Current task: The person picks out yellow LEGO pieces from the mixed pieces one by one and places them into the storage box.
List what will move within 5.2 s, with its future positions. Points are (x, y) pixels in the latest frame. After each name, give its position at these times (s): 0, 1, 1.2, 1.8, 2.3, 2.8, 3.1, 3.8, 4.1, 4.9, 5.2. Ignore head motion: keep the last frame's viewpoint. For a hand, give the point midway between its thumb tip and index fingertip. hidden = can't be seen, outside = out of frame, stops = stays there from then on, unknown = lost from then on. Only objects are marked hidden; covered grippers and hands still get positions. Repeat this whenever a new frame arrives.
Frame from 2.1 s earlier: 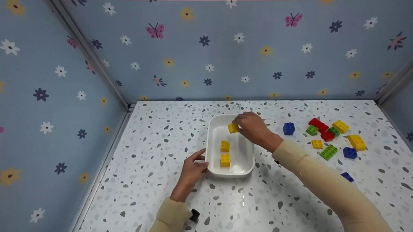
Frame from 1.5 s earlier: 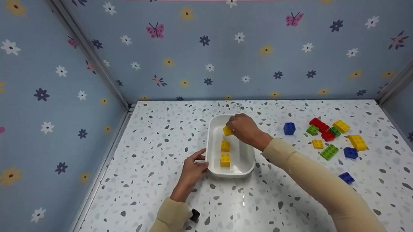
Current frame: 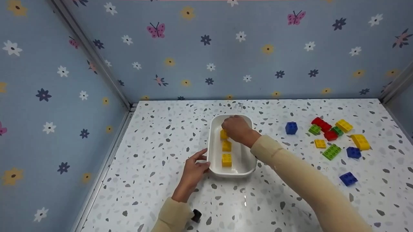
right hand: (222, 127) (226, 126) (230, 124) (244, 124) (264, 127) (283, 131) (293, 133) (310, 138) (312, 140) stops

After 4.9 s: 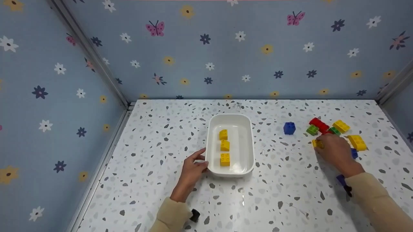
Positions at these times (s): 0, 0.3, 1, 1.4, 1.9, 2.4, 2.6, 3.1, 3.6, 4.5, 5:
flat square yellow LEGO piece: (317, 144) (316, 143) (308, 137) (297, 133) (287, 130) (277, 129) (273, 128) (264, 127) (251, 128) (236, 126) (233, 127)
right hand: (310, 142) (311, 142) (302, 136) (292, 131) (282, 129) (271, 127) (268, 126) (258, 126) (244, 126) (231, 124) (227, 124)

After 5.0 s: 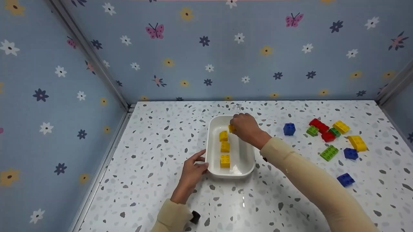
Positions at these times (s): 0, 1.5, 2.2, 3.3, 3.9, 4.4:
flat square yellow LEGO piece: (232, 128) (231, 136) stops
right hand: (227, 125) (228, 130) (229, 127) (259, 118) (283, 121) (304, 122)

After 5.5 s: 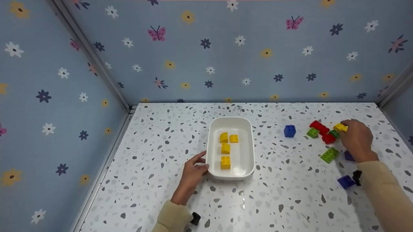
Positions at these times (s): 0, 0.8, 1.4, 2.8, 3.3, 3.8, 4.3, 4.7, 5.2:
rectangular yellow LEGO brick: (341, 128) (342, 129) (341, 129) (330, 122) (312, 122) (296, 123) (286, 125) (277, 127) (268, 127)
right hand: (336, 124) (342, 128) (342, 129) (330, 121) (311, 120) (295, 122) (284, 124) (275, 126) (267, 127)

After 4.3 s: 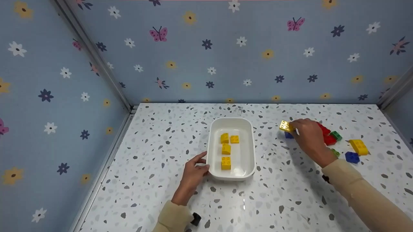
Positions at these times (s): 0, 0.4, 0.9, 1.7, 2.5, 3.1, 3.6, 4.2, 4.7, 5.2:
rectangular yellow LEGO brick: (287, 126) (278, 127) (269, 128) (255, 132) (243, 139) (241, 142) (239, 145) (238, 149) stops
right hand: (285, 125) (276, 127) (268, 128) (253, 132) (241, 139) (239, 142) (237, 144) (238, 146) (236, 146) (238, 141)

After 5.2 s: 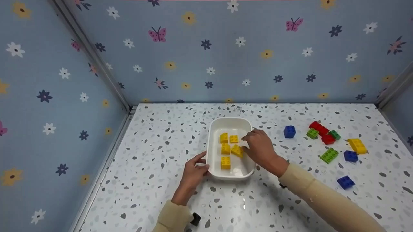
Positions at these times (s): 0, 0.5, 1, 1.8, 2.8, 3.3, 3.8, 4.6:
right hand: (237, 141) (251, 136) (266, 136) (300, 133) (335, 136) (349, 138) (357, 140) (356, 139)

